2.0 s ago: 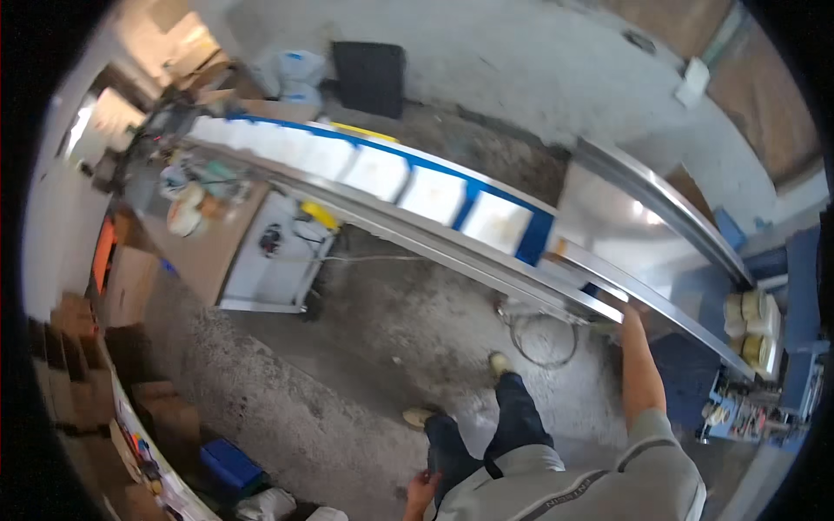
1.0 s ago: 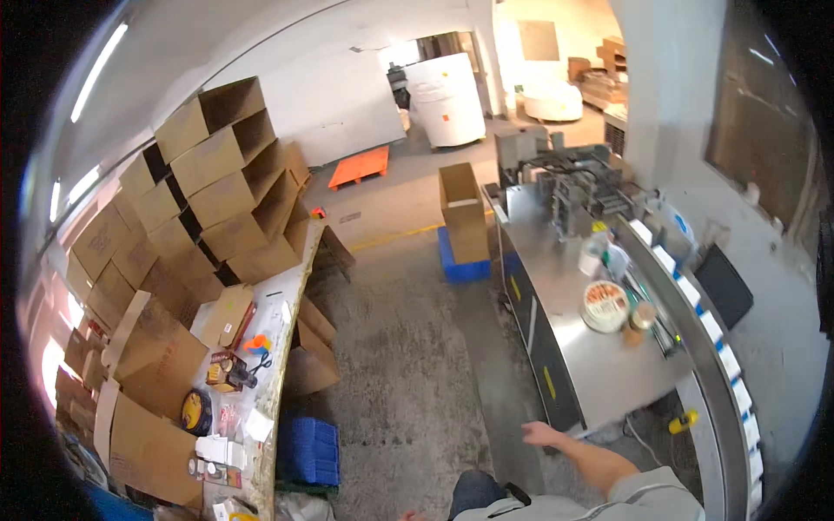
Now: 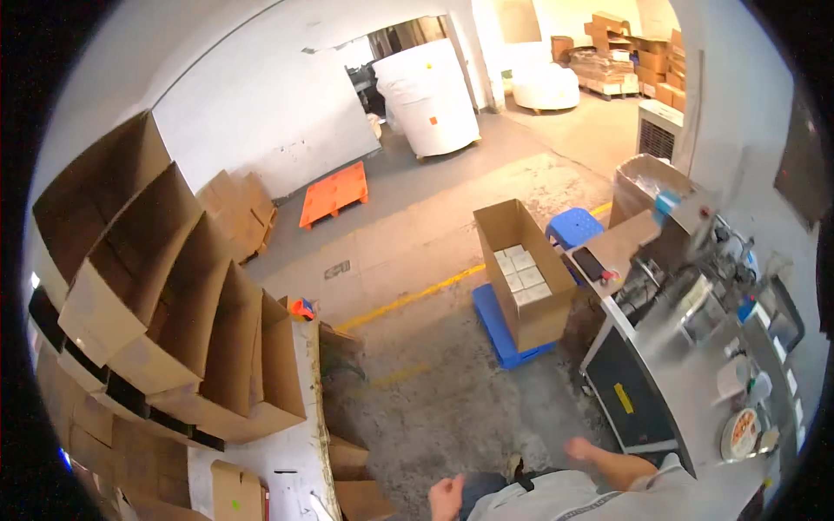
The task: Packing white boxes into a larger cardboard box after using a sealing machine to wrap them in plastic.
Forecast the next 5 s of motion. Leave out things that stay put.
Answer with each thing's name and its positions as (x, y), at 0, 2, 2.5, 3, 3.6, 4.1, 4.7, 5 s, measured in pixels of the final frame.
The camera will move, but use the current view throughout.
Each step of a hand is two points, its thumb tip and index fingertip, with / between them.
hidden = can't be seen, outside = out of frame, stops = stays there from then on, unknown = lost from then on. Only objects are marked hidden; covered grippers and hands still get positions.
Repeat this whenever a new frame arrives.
left hand: (463, 476)/(461, 487) (469, 158)/(470, 160) (513, 175)/(515, 176) (550, 170)/(550, 172) (581, 176)/(584, 177) (612, 227)/(622, 232) (622, 217)/(622, 222) (682, 198)/(687, 198)
right hand: (568, 458)/(569, 455) (469, 188)/(471, 195) (514, 171)/(511, 180) (546, 174)/(540, 182) (575, 194)/(570, 197) (582, 239)/(577, 256) (584, 252)/(581, 263) (585, 242)/(585, 248)

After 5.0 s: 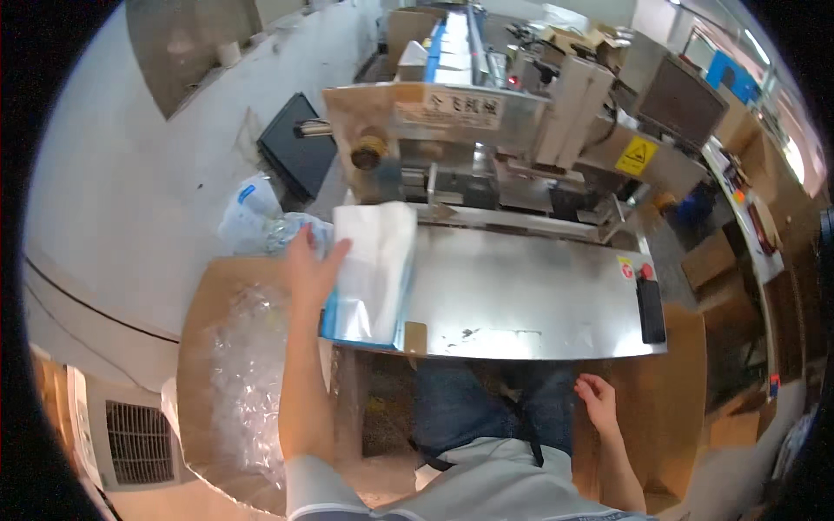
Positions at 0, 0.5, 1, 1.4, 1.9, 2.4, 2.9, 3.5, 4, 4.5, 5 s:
clear plastic bag: hidden (367, 208) (527, 388) (553, 385) (553, 352) (560, 341) (556, 330) (526, 231) (518, 248) (518, 243) (526, 246)
left hand: (339, 242)/(320, 234) (357, 230)/(356, 225) (527, 366)/(523, 369) (550, 364)/(554, 337) (556, 345)/(561, 324) (541, 320)/(532, 321) (528, 293)/(516, 295) (521, 200)/(512, 200) (541, 323)/(526, 292) (548, 325)/(526, 294) (541, 326)/(518, 294)
right hand: (584, 385)/(584, 377) (571, 384)/(570, 358) (562, 360)/(567, 354) (554, 366)/(561, 358) (558, 343)/(565, 337) (583, 347)/(585, 337) (584, 305)/(582, 301) (560, 207)/(559, 207) (530, 234)/(536, 204) (528, 233)/(537, 203) (531, 212)/(541, 191)

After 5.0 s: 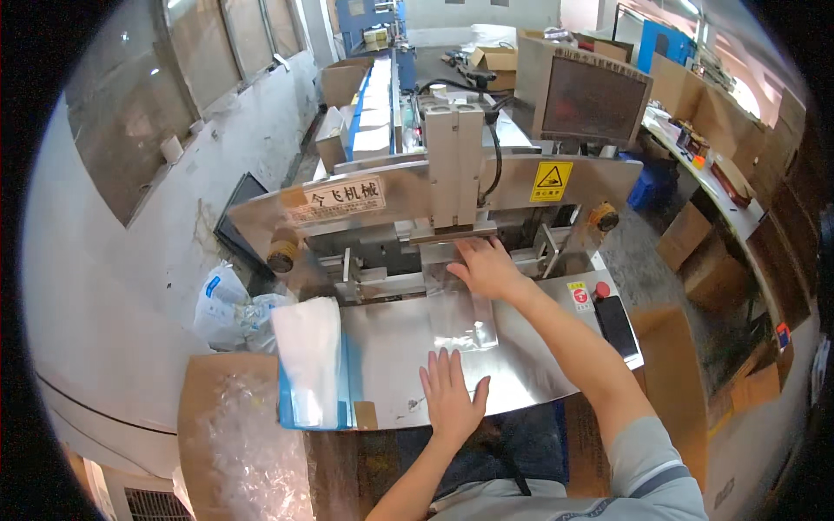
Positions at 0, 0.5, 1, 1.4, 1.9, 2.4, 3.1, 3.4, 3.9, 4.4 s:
white square pack: hidden (462, 305) (462, 305) (464, 303) (503, 354) (514, 364) (554, 410) (655, 406) (624, 481) (604, 495)
left hand: (490, 380)/(458, 355) (466, 384)/(425, 356) (468, 376)/(429, 353) (444, 315)/(430, 305) (427, 266)/(431, 274) (208, 411)/(196, 405) (527, 420)/(496, 361) (557, 400)/(541, 352) (503, 372)/(493, 345) (503, 371)/(493, 345)
right hand: (456, 267)/(465, 241) (463, 267)/(467, 245) (526, 359)/(525, 332) (483, 307)/(496, 288) (520, 357)/(530, 320) (530, 375)/(543, 327) (563, 438)/(572, 399) (644, 421)/(651, 401) (626, 484)/(621, 491) (597, 496)/(610, 491)

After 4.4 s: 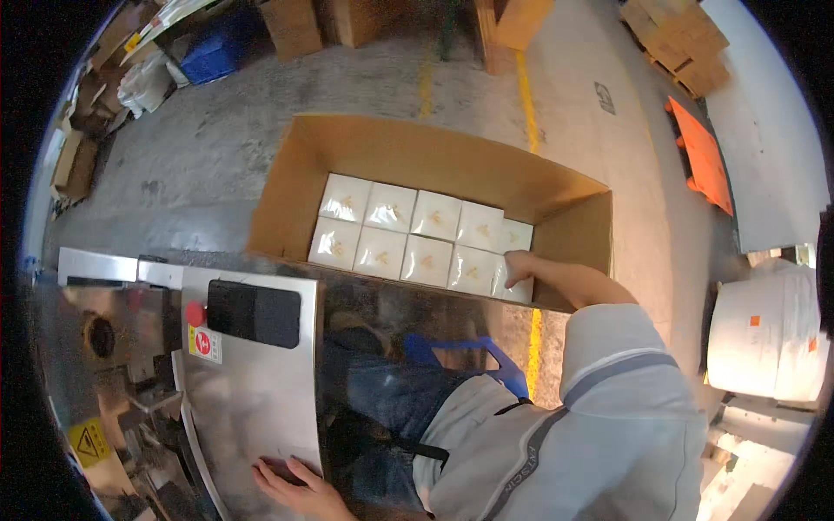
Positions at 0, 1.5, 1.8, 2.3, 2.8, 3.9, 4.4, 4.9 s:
clear plastic bag: hidden outside outside outside outside (214, 464) (221, 468) (226, 471)
left hand: (291, 465)/(263, 465) outside outside outside outside (194, 479)/(195, 470) (287, 480)/(262, 488) (291, 477)/(269, 488)
right hand: (510, 286)/(512, 265) (287, 493)/(260, 492) outside outside outside (181, 449)/(182, 437) (213, 464)/(182, 456) (210, 467)/(182, 460)

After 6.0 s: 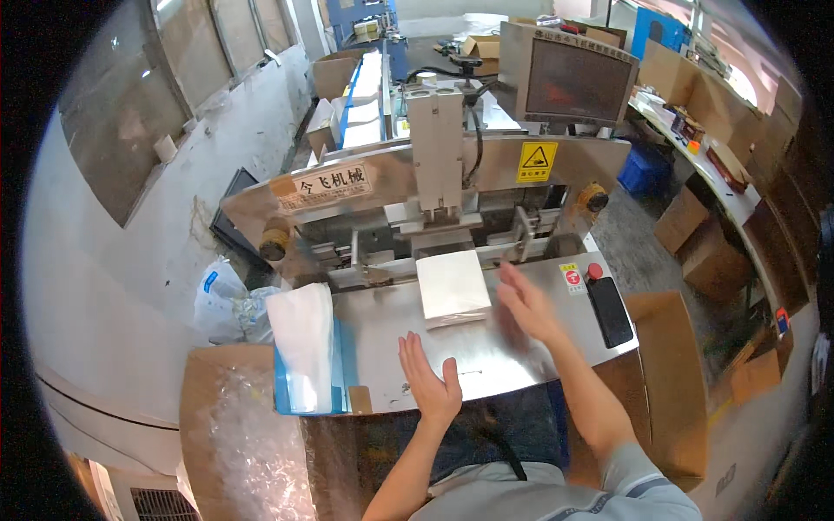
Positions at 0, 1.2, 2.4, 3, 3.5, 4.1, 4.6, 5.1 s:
white square pack: (452, 288) (511, 341) (522, 351) (496, 346) (564, 409) (644, 460) (642, 462) hidden
right hand: (505, 289)/(506, 266) (533, 350)/(547, 307) (547, 363)/(557, 321) (522, 380)/(536, 333) (572, 429)/(580, 366) (649, 462)/(656, 461) (613, 450)/(615, 450) (651, 364)/(650, 352)

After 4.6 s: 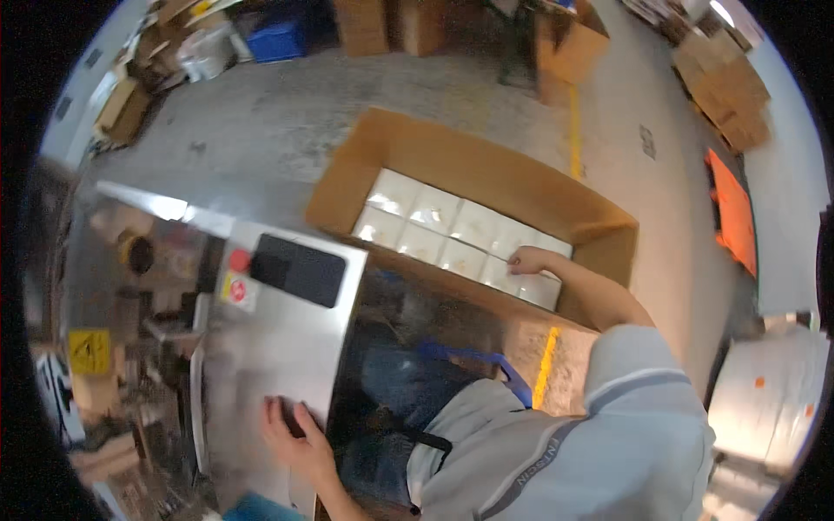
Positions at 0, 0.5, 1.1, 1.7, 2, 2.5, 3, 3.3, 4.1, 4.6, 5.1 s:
clear plastic bag: hidden hidden outside outside outside (337, 510) (313, 485) (310, 490) (208, 419) (219, 419) (222, 429)
left hand: (298, 419)/(275, 410) outside outside outside outside (296, 499)/(278, 493) (312, 491)/(288, 469) (295, 494)/(293, 490) (179, 425)/(189, 426) (261, 433)/(234, 435) (287, 435)/(260, 442)
right hand: (508, 275)/(512, 269) (398, 260)/(386, 243) (281, 429)/(253, 415) (279, 460)/(243, 445) (271, 512)/(249, 498) (305, 485)/(297, 479) (312, 474)/(303, 467) (309, 470)/(301, 462) (187, 385)/(191, 372) (207, 410)/(180, 394) (204, 414)/(178, 398)

